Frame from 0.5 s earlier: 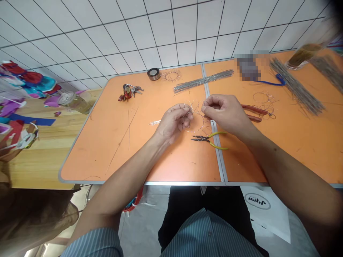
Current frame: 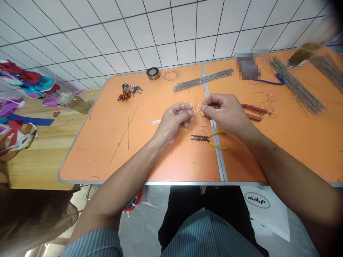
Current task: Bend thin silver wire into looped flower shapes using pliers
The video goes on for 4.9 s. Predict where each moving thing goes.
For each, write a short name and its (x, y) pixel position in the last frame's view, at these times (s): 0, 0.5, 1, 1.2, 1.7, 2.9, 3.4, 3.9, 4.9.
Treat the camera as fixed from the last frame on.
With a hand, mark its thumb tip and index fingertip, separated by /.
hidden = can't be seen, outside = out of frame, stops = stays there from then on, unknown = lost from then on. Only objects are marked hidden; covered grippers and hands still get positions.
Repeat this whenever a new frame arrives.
looped silver wire flower: (197, 119) (196, 119) (194, 120) (194, 120) (196, 123) (197, 129) (196, 130) (195, 130) (194, 124)
left hand: (196, 112)/(192, 112) (193, 104)/(192, 111) (192, 104)/(189, 112) (193, 104)/(188, 111) (194, 105)/(190, 112) (204, 112)/(193, 114) (200, 112)/(193, 113) (196, 117)/(193, 114) (192, 108)/(185, 107)
right hand: (202, 111)/(203, 112) (200, 112)/(202, 113) (198, 111)/(201, 114) (196, 109)/(201, 114) (197, 110)/(203, 115) (198, 112)/(203, 119) (200, 112)/(201, 118) (200, 114)/(203, 119) (195, 105)/(198, 116)

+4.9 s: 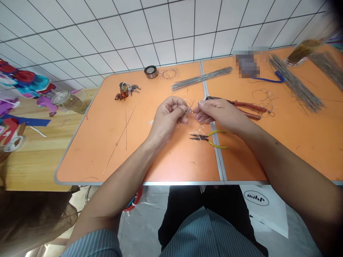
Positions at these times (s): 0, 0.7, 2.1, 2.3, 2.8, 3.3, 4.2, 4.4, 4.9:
left hand: (190, 107)/(184, 106) (195, 105)/(186, 106) (195, 108)/(189, 111) (194, 108)/(189, 112) (193, 106)/(190, 111) (190, 100)/(190, 110) (193, 105)/(192, 104) (193, 105)/(194, 100) (191, 108)/(189, 113)
right hand: (193, 103)/(197, 115) (191, 115)/(199, 118) (199, 108)/(200, 108) (199, 107)/(202, 105) (198, 108)/(200, 104) (197, 108)/(199, 105) (193, 111)/(200, 116) (192, 110)/(201, 116) (189, 114)/(202, 121)

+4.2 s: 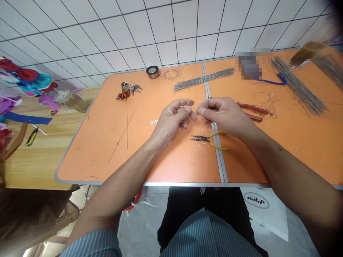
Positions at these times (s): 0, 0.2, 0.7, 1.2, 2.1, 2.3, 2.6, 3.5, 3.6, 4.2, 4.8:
left hand: (195, 106)/(194, 105) (195, 107)/(196, 101) (192, 109)/(191, 114) (197, 108)/(196, 113) (190, 104)/(186, 109) (188, 105)/(187, 107) (191, 102)/(192, 106) (192, 93)/(194, 108) (192, 93)/(194, 109) (189, 91)/(193, 107) (200, 107)/(194, 113)
right hand: (195, 112)/(202, 117) (194, 111)/(203, 118) (191, 115)/(203, 122) (192, 109)/(203, 117) (201, 109)/(203, 114) (201, 108)/(204, 113) (200, 106)/(205, 111) (198, 104)/(205, 111) (198, 104)/(204, 111) (201, 104)/(205, 111) (199, 107)/(203, 112)

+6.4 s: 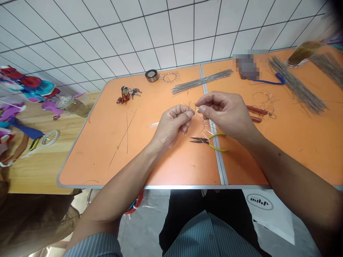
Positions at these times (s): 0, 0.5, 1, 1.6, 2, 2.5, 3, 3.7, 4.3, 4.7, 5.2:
right hand: (200, 109)/(197, 107) (198, 110)/(196, 111) (198, 110)/(201, 113) (199, 108)/(202, 111) (198, 108)/(202, 110) (200, 104)/(204, 104) (196, 110)/(202, 106) (197, 114)/(201, 115) stops

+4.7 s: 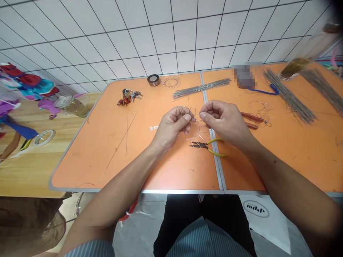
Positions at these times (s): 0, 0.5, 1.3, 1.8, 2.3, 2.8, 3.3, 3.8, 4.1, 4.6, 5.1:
left hand: (197, 114)/(190, 117) (195, 113)/(190, 117) (194, 110)/(192, 117) (193, 110)/(193, 117) (191, 113)/(193, 118) (192, 111)/(191, 116) (192, 111)/(189, 120) (195, 112)/(188, 123) (197, 113)/(189, 124) (199, 116)/(191, 127) (196, 114)/(189, 123)
right hand: (200, 116)/(202, 117) (199, 119)/(201, 119) (200, 117)/(199, 123) (203, 116)/(199, 123) (203, 116)/(199, 121) (205, 115)/(202, 119) (204, 117)/(203, 119) (203, 117)/(201, 122) (201, 119)/(200, 123) (198, 122)/(199, 123) (193, 115)/(200, 119)

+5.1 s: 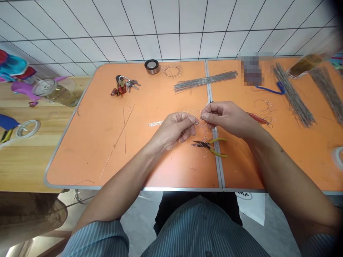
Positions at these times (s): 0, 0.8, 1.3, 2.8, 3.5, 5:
left hand: (203, 116)/(194, 125) (200, 114)/(194, 124) (200, 118)/(196, 124) (201, 120)/(197, 126) (203, 124)/(196, 130) (203, 119)/(196, 126)
right hand: (199, 117)/(206, 121) (199, 114)/(202, 117) (199, 116)/(202, 119) (200, 115)/(205, 118) (198, 117)/(201, 118) (203, 112)/(204, 107)

